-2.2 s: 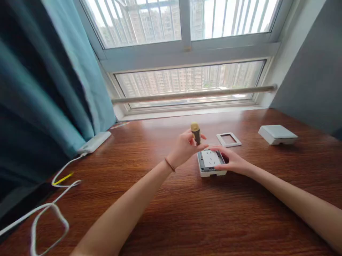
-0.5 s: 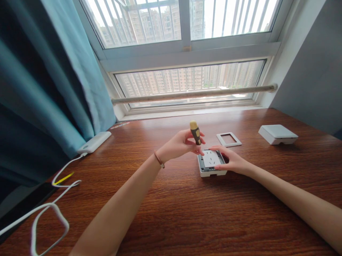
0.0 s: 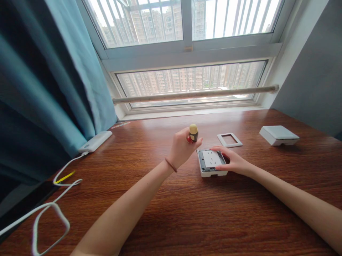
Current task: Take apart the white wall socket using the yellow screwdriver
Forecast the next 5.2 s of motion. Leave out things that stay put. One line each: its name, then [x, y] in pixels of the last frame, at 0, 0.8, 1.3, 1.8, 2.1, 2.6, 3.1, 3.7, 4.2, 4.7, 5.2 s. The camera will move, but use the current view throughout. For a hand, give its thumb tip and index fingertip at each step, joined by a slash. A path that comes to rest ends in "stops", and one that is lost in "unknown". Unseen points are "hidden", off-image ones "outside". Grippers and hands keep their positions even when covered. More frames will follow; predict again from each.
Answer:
yellow and black screwdriver: [194, 139] [192, 156] [192, 155] [193, 154] [193, 154] [191, 145] [188, 142] [151, 143] [150, 144] [182, 130] [234, 127]
small metal screw: hidden hidden hidden hidden hidden [204, 146] [198, 143] hidden hidden hidden [156, 144]
left hand: [202, 139]/[193, 143] [201, 156]/[199, 156] [199, 158]/[198, 154] [200, 158]/[200, 156] [203, 157]/[200, 155] [203, 146]/[198, 149] [196, 145]/[194, 147] [154, 148]/[153, 147] [154, 148]/[153, 147] [186, 137]/[187, 137] [208, 143]/[205, 133]
right hand: [216, 169]/[210, 151] [202, 156]/[202, 160] [202, 158]/[200, 158] [204, 157]/[200, 156] [206, 154]/[197, 151] [206, 141]/[207, 144] [205, 141]/[204, 143] [207, 138]/[206, 139] [206, 140]/[205, 139] [209, 137]/[206, 129] [242, 110]/[241, 117]

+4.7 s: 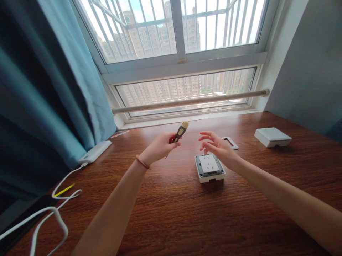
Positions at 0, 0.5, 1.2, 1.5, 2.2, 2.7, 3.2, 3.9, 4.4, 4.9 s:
yellow and black screwdriver: [177, 137] [225, 132] [229, 138] [227, 138] [221, 144] [222, 140] [225, 141] [225, 137] stops
left hand: [182, 143]/[183, 143] [202, 148]/[199, 139] [211, 167]/[209, 153] stops
right hand: [202, 142]/[200, 135] [230, 117]/[231, 122] [230, 120]/[231, 126] [226, 122]/[227, 126] [218, 141]/[216, 134] [219, 135]/[220, 128] [229, 137]/[219, 126] [227, 126]/[220, 121] stops

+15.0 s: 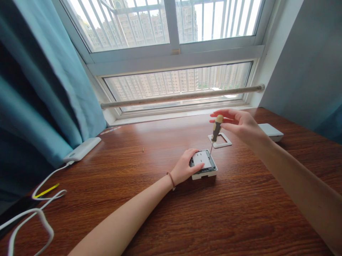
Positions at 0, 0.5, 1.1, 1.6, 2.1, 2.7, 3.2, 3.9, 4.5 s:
yellow and black screwdriver: [216, 134] [217, 133] [218, 134] [228, 139] [238, 143] [250, 148] [245, 178] [244, 184] [243, 186]
right hand: [216, 123]/[213, 115] [216, 124]/[215, 115] [220, 125]/[214, 117] [231, 134]/[231, 131] unknown

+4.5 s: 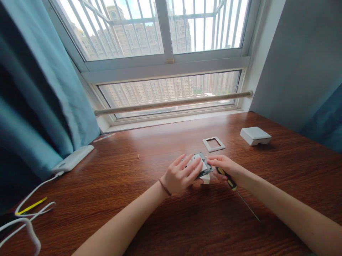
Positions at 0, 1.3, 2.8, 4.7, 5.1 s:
yellow and black screwdriver: [235, 188] [233, 202] [235, 175] [231, 178] [231, 179]
white and grey socket module: [199, 165] [193, 178] [209, 144] [207, 147] [206, 148]
white socket back box: [204, 178] [204, 178] [196, 171] hidden [110, 156]
small metal screw: hidden [188, 152] [138, 158] stops
left hand: [200, 183]/[204, 168] [189, 151]/[187, 148] [193, 181]/[191, 154] unknown
right hand: [207, 161]/[206, 169] [202, 172]/[206, 179] [220, 146]/[223, 150] [216, 150]/[220, 152] [216, 151]/[220, 154]

